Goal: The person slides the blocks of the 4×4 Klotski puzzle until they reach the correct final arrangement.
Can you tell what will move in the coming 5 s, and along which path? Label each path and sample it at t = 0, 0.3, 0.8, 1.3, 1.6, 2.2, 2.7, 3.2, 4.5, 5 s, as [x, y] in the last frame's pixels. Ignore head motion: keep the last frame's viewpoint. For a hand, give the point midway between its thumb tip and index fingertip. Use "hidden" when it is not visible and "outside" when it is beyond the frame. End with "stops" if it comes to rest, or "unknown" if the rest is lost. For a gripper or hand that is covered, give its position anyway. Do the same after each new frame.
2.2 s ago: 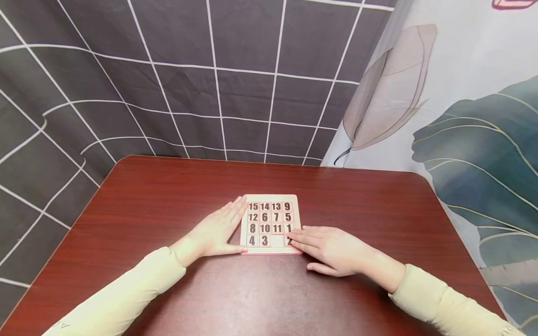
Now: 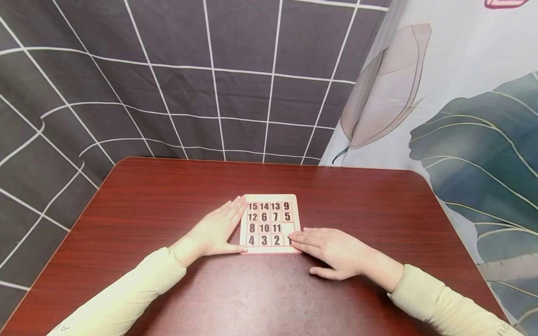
right hand: [304, 257] [300, 242] [296, 238] [296, 242] [293, 225] [294, 224] [288, 222] [281, 218] [273, 220] [281, 219]

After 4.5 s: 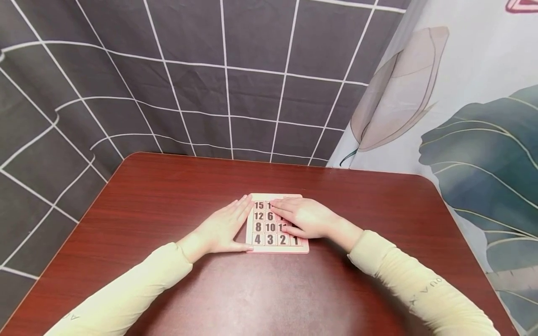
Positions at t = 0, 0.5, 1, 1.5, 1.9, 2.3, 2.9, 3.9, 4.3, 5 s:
number 8 tile: [258, 227] [258, 227] [258, 227] [258, 227] [258, 227] [258, 227] [258, 227] [257, 220] [257, 217] [258, 216]
number 15 tile: [259, 205] [259, 205] [259, 205] [267, 206] stops
right hand: [280, 219] [288, 219] [270, 218] [273, 218] [275, 220] [269, 228] [267, 217] [267, 233] [266, 229] [269, 250]

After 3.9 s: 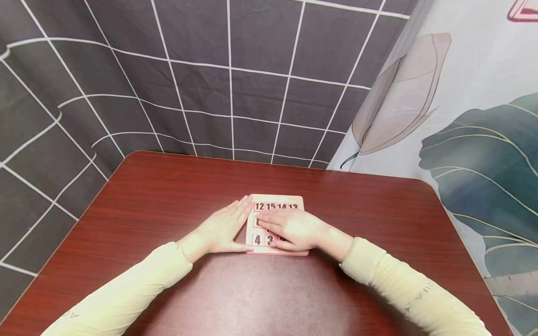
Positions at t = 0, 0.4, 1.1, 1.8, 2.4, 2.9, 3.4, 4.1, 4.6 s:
number 3 tile: [270, 241] [270, 241] [270, 241] [270, 241] [270, 241] [265, 241] [257, 240] stops
number 4 tile: [257, 240] [257, 240] [257, 239] [258, 229] stops
right hand: [268, 233] [267, 230] [269, 251] [265, 248] [277, 251] [276, 255] [272, 254] [293, 256] [284, 256]

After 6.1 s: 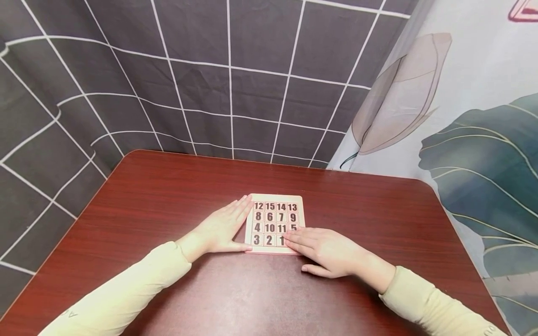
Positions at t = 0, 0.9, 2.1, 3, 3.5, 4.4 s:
number 5 tile: [293, 228] [294, 237] [295, 242] stops
number 13 tile: [293, 207] [293, 207] [293, 207] [293, 207] [292, 207] [293, 218]
right hand: [296, 255] [304, 253] [303, 236] [305, 227] [301, 221] [292, 220]

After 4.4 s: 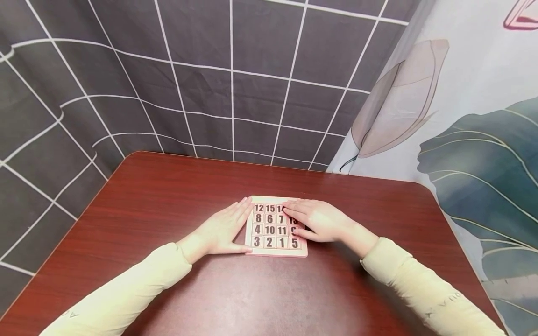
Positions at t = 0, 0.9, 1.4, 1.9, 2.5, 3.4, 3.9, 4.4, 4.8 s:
number 8 tile: [258, 218] [258, 218] [258, 218] [258, 218] [258, 218] [259, 218] [259, 209] stops
number 12 tile: [259, 208] [259, 208] [259, 208] [259, 208] [259, 207] hidden hidden [271, 207] [271, 207]
number 14 tile: [282, 209] [293, 208] hidden hidden hidden hidden hidden hidden [293, 208]
number 15 tile: [271, 208] [271, 208] [270, 208] [281, 208] hidden hidden hidden hidden [282, 208]
right hand: [292, 222] [296, 221] [276, 221] [288, 222] [265, 219] [269, 227] [266, 222] [267, 228] [267, 239]

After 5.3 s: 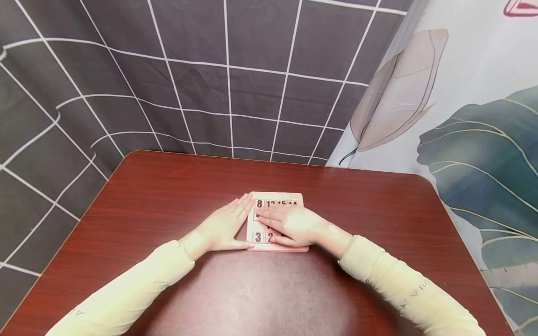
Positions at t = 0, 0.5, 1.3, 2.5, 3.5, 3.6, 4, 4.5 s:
number 2 tile: [271, 237] [271, 237] [271, 237] [261, 237] stops
number 3 tile: [258, 237] [258, 236] [258, 225] stops
right hand: [267, 229] [269, 248] [279, 245] [271, 251] [290, 251] [287, 251] [285, 250] [307, 251]

